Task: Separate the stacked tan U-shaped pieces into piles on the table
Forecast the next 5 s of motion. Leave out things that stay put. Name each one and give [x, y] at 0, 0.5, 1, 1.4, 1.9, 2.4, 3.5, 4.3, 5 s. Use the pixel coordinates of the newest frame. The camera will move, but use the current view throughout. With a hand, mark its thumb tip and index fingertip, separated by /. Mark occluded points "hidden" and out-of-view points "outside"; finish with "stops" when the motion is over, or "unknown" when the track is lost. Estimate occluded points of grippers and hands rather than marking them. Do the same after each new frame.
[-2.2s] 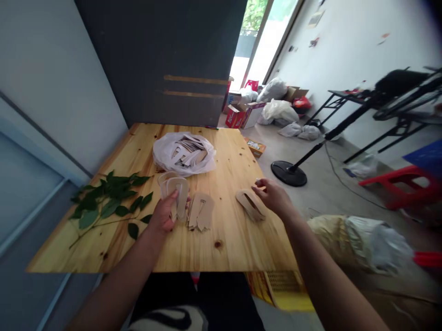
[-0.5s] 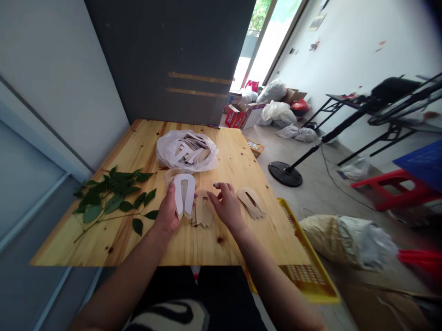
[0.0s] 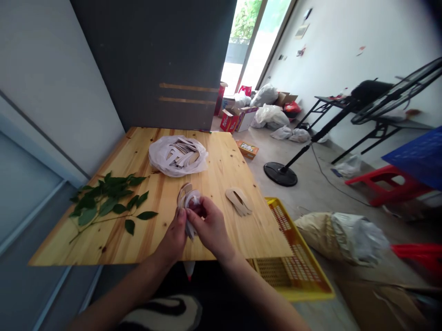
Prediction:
stack of tan U-shaped pieces: [186, 204] [196, 210] [193, 211] [176, 216] [178, 220] [181, 218] [177, 225] [177, 223] [165, 219]
tan U-shaped piece: [193, 210] [205, 218] [205, 220] [249, 201] [238, 199] stops
tan U-shaped piece: hidden hidden hidden hidden hidden hidden [185, 226] [185, 229] [192, 206]
left hand: [185, 207]/[195, 204] [200, 213]/[201, 202] [198, 212]/[201, 208] [177, 214]/[185, 211] [178, 215]/[187, 213] [179, 211]/[188, 210] [176, 218]/[183, 214] [177, 217]/[183, 216] [160, 211]/[169, 207]
right hand: [186, 209]/[190, 208] [205, 214]/[206, 217] [207, 213]/[208, 217] [250, 192]/[251, 197] [243, 189]/[248, 190] [194, 208]/[193, 200] [188, 214]/[187, 209] [190, 219]/[192, 219] [200, 195]/[201, 194]

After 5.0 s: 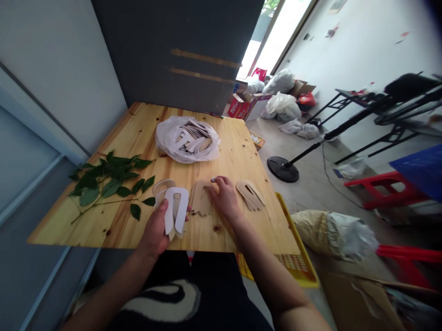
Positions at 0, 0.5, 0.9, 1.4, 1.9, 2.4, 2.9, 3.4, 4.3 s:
stack of tan U-shaped pieces: [173, 208] [184, 206] [185, 207] [188, 209] [186, 206] [180, 207] [185, 207] [184, 206] [189, 212]
tan U-shaped piece: hidden [191, 209] [194, 213] [198, 215] [200, 216] [259, 202] [251, 193] [248, 193] [249, 199]
left hand: [170, 199]/[177, 195] [180, 209]/[195, 203] [189, 213]/[193, 201] [193, 213]/[196, 200] [195, 213]/[197, 202] [189, 207]/[187, 201] [192, 206]/[190, 201] [191, 206]/[190, 201] [186, 201]/[195, 201]
right hand: [211, 186]/[212, 184] [183, 213]/[190, 214] [191, 213]/[192, 214] [197, 211]/[197, 215] [201, 212]/[202, 215] [265, 196]/[264, 207] [254, 181]/[259, 185] [250, 186]/[241, 178] [202, 199]/[202, 195]

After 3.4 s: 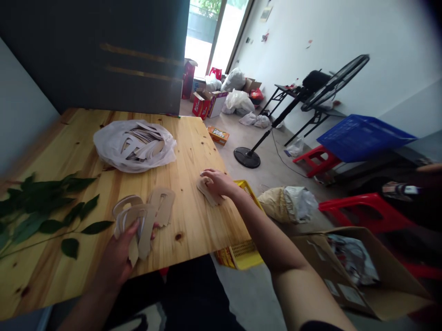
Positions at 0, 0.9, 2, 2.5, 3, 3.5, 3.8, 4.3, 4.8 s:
stack of tan U-shaped pieces: [135, 224] [137, 231] [130, 237] [123, 232] [127, 230] [130, 231] [130, 233] [132, 234] [126, 235]
tan U-shaped piece: hidden hidden [143, 238] [138, 240] [141, 236] [143, 237] [143, 238] [144, 238] [135, 248]
left hand: [143, 222]/[144, 216] [128, 221]/[146, 215] [135, 226]/[148, 221] [139, 237]/[141, 220] [143, 238]/[144, 220] [144, 237]/[142, 220] [144, 239]/[140, 221] [146, 240]/[140, 220] [131, 234]/[138, 226]
right hand: [209, 183]/[201, 177] [150, 213]/[151, 207] [154, 216]/[153, 217] [135, 232]/[142, 228] [139, 232]/[144, 229] [143, 224]/[146, 229] [145, 222]/[148, 229] [143, 226]/[149, 228] [138, 233]/[145, 237]

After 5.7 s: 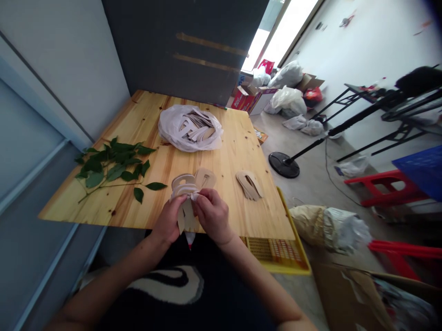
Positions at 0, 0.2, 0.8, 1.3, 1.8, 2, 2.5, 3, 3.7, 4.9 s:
stack of tan U-shaped pieces: [184, 197] [180, 196] [182, 195] [186, 200] [189, 204] [187, 204] [187, 203] [190, 205] [192, 206] [190, 228]
tan U-shaped piece: [186, 211] [185, 209] [184, 211] [188, 216] [190, 219] [189, 220] [188, 220] [189, 223] [192, 223] [209, 210]
left hand: [189, 193]/[190, 194] [184, 191]/[188, 193] [187, 192]/[193, 194] [195, 200]/[195, 198] [197, 203]/[199, 201] [196, 206]/[197, 204] [194, 203]/[196, 200] [198, 208]/[200, 205] [198, 210]/[198, 206] [191, 234]/[201, 223]
right hand: [198, 200]/[193, 203] [199, 202]/[193, 203] [201, 210]/[197, 213] [202, 208]/[198, 212] [205, 210]/[200, 214] [203, 211]/[198, 215] [203, 215]/[198, 218] [203, 216]/[201, 223] [206, 227]/[201, 235] [218, 207]/[219, 209]

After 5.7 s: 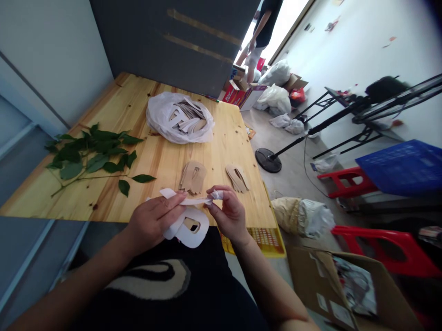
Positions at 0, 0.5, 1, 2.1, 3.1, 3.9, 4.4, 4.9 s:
stack of tan U-shaped pieces: [186, 225] [180, 213] [157, 190] [148, 185] [157, 181] [193, 193] [195, 188] [191, 186]
tan U-shaped piece: [195, 200] [197, 196] [194, 175] [193, 177] [185, 176] hidden hidden hidden
left hand: [173, 218]/[188, 210] [178, 215]/[188, 205] [167, 189]/[165, 185] [159, 186]/[156, 180] [162, 180]/[164, 175] [187, 177]/[203, 181] [194, 178]/[205, 181] [200, 185]/[202, 180]
right hand: [207, 202]/[207, 198] [207, 193]/[207, 197] [196, 158]/[202, 165] [194, 161]/[200, 164] [189, 168]/[187, 165] [202, 187]/[201, 182] [194, 194]/[196, 196] [202, 188]/[200, 185]

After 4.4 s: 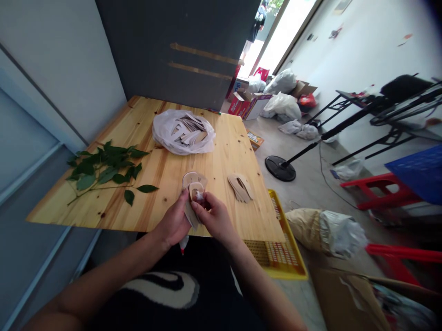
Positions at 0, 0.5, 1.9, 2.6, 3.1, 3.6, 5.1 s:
stack of tan U-shaped pieces: [192, 198] [188, 196] [194, 200] [174, 196] [157, 189] [175, 188] [182, 196]
tan U-shaped piece: [196, 202] [200, 202] [197, 181] [197, 181] hidden hidden hidden
tan U-shaped piece: hidden hidden hidden [193, 191] [194, 185] [195, 180] [195, 180]
left hand: [191, 187]/[202, 191] [197, 194]/[200, 190] [190, 188]/[196, 188] [168, 189]/[177, 187] [149, 181]/[160, 175] [171, 184]/[182, 185] [178, 189]/[184, 189]
right hand: [192, 203]/[195, 205] [199, 198]/[198, 194] [217, 187]/[217, 186] [198, 192]/[199, 201] [202, 180]/[207, 181] [173, 200]/[179, 200] [200, 196]/[204, 184]

